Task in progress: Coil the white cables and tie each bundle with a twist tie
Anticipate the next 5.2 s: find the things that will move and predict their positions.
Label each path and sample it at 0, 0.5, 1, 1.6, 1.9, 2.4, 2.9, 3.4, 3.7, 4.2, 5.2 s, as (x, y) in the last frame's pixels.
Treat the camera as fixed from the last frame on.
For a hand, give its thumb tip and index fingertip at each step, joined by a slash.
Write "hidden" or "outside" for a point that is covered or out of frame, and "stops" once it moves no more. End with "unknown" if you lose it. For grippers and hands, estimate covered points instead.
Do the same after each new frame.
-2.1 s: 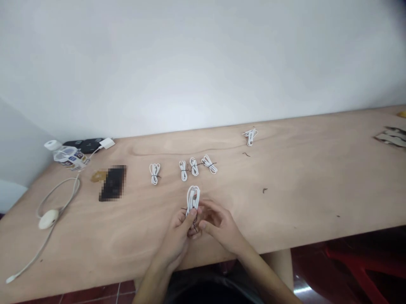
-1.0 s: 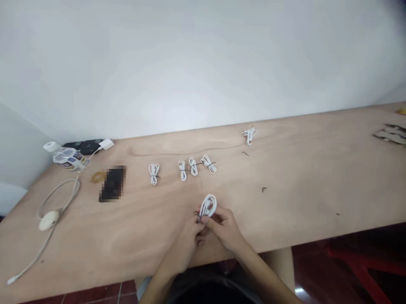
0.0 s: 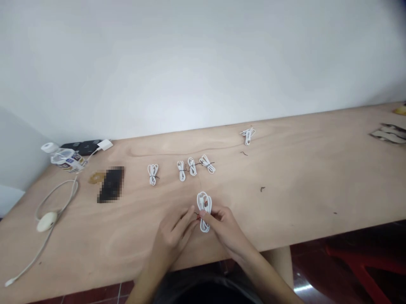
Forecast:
white cable: (204, 211) (203, 214) (209, 212) (205, 220) (205, 218) (177, 192) (170, 170) stops
white cable: (181, 171) (181, 171) (181, 171) (181, 171) (181, 171) (181, 171) (181, 171) (183, 163) (179, 167) (197, 207) (187, 209)
black twist tie: (182, 171) (182, 171) (182, 171) (182, 171) (182, 171) (182, 171) (182, 171) (187, 184) (190, 193) (198, 214) (196, 211)
left hand: (192, 222)/(197, 209) (194, 224)/(200, 225) (201, 220)/(204, 231) (202, 226)/(206, 237) (198, 219)/(200, 237) (183, 198)/(185, 192) (170, 171)/(163, 163) (182, 169)/(177, 159) (180, 174)/(179, 174) (200, 215)/(200, 210) (191, 210)/(189, 211)
right hand: (200, 211)/(197, 218) (199, 213)/(200, 226) (206, 217)/(205, 225) (202, 224)/(198, 230) (203, 228)/(198, 229) (186, 219)/(181, 195) (202, 220)/(193, 203) (205, 221)/(197, 208) (206, 220)/(197, 207) (203, 209)/(198, 210) (202, 216)/(197, 215)

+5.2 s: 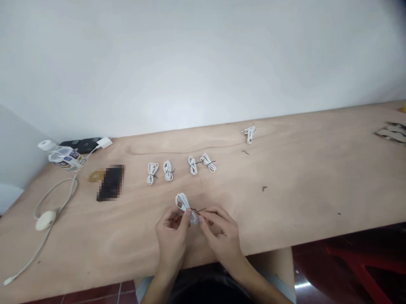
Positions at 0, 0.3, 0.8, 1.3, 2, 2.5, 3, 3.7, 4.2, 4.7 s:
white cable: (187, 209) (191, 215) (191, 216) (193, 216) (193, 218) (191, 215) (195, 227) (199, 219) (203, 229) (197, 214)
black twist tie: (196, 211) (201, 215) (200, 215) (199, 218) (199, 220) (197, 216) (202, 226) (201, 219) (211, 207) (221, 206)
left hand: (191, 210)/(189, 210) (195, 216)/(196, 215) (194, 217)/(196, 213) (198, 218)/(199, 218) (197, 221)/(197, 220) (195, 216)/(195, 218) (197, 230)/(198, 228) (203, 220)/(208, 215) (205, 237)/(202, 210) (196, 216)/(196, 208)
right hand: (202, 217)/(197, 215) (204, 214)/(205, 213) (205, 216)/(202, 204) (207, 220)/(199, 220) (203, 220)/(199, 218) (207, 222)/(197, 216) (204, 219)/(200, 222) (208, 226)/(197, 220) (213, 214)/(205, 214) (225, 191)/(221, 188)

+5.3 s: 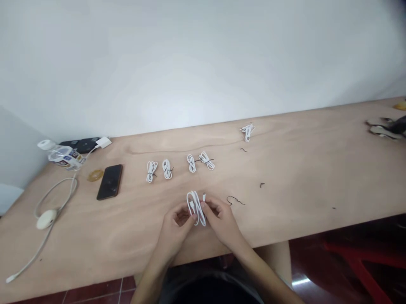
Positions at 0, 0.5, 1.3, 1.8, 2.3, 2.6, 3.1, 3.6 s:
white cable: (197, 208) (194, 210) (181, 199) (177, 199) (172, 196) (179, 193) (186, 199) (188, 200)
left hand: (199, 214)/(199, 205) (182, 213)/(185, 209) unknown
right hand: (200, 202)/(194, 201) (204, 206)/(198, 197) (243, 179)/(241, 175) (283, 165)/(276, 164) (248, 180)/(246, 178) (205, 204)/(204, 201) (194, 214)/(193, 214) (193, 215)/(194, 213)

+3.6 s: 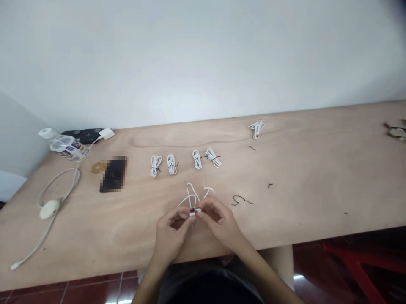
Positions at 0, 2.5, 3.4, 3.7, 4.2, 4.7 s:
white cable: (193, 198) (175, 203) (192, 200) (195, 204) (208, 206) (209, 209)
left hand: (194, 216)/(192, 213) (138, 200)/(142, 195) (172, 203)/(174, 196) (187, 206)/(190, 200) (202, 214)/(204, 195) (206, 218)/(208, 200)
right hand: (199, 213)/(199, 211) (206, 206)/(208, 216) (196, 190)/(198, 179) (182, 202)/(184, 191) (205, 189)/(203, 199) (207, 195)/(201, 192)

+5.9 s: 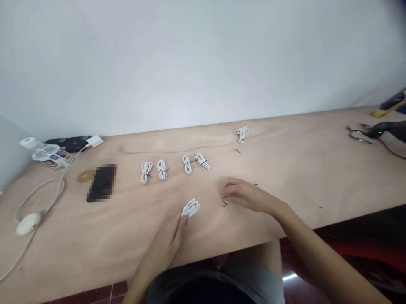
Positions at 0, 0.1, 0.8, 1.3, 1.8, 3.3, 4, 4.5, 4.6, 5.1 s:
white cable: (191, 209) (190, 208) (210, 214) (194, 202) (193, 202) (194, 204) (194, 207) (200, 208) (202, 209) (199, 216)
black twist tie: (224, 202) (228, 204) (201, 209) (189, 203) (200, 199) (189, 211) (191, 214) (190, 211) (191, 214) (189, 218)
left hand: (186, 218)/(192, 209) (185, 218)/(192, 209) (202, 221)/(209, 209) (190, 212)/(194, 202) (189, 211)/(197, 204) (193, 215)/(197, 200) (192, 218)/(198, 204) (196, 219)/(203, 226) (199, 220)/(204, 233) (188, 220)/(190, 209)
right hand: (228, 197)/(224, 200) (229, 201)/(228, 207) (203, 212)/(201, 209) (195, 206)/(191, 203) (199, 207)/(194, 212) (193, 210)/(195, 201) (195, 214)/(187, 213) (197, 218)/(192, 217) (197, 217)/(194, 220) (197, 213)/(193, 219)

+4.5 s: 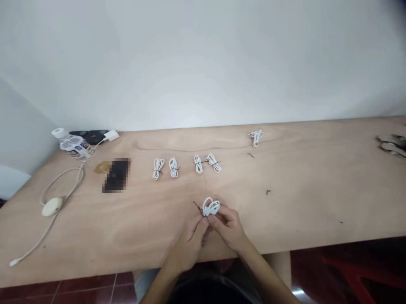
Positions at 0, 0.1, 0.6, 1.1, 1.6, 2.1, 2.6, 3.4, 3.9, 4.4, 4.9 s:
white cable: (211, 208) (213, 210) (209, 216) (207, 213) (208, 215) (210, 217) (209, 212) (213, 189) (193, 174) (182, 166) (182, 166)
white cable: (198, 164) (198, 164) (198, 164) (198, 164) (198, 164) (198, 164) (198, 164) (198, 164) (198, 164) (196, 167) (193, 208)
black twist tie: (200, 210) (201, 213) (199, 217) (203, 217) (202, 218) (204, 222) (204, 215) (211, 187) (195, 173) (185, 165) (185, 165)
left hand: (206, 218)/(213, 226) (210, 219)/(214, 234) (198, 219)/(201, 208) (203, 217)/(204, 226) (202, 224)/(207, 225) (200, 219)/(200, 235) (198, 220)/(200, 227) (194, 223)/(191, 232) (193, 248)/(192, 256) (190, 247)/(189, 254) (196, 211)/(197, 203)
right hand: (208, 217)/(203, 216) (209, 217)/(205, 219) (208, 212)/(204, 218) (208, 216)/(204, 220) (209, 217)/(206, 222) (212, 222)/(205, 221) (211, 215)/(208, 222) (213, 196)/(207, 178) (178, 161)/(177, 161) (195, 161)/(199, 162) (188, 200)/(190, 197)

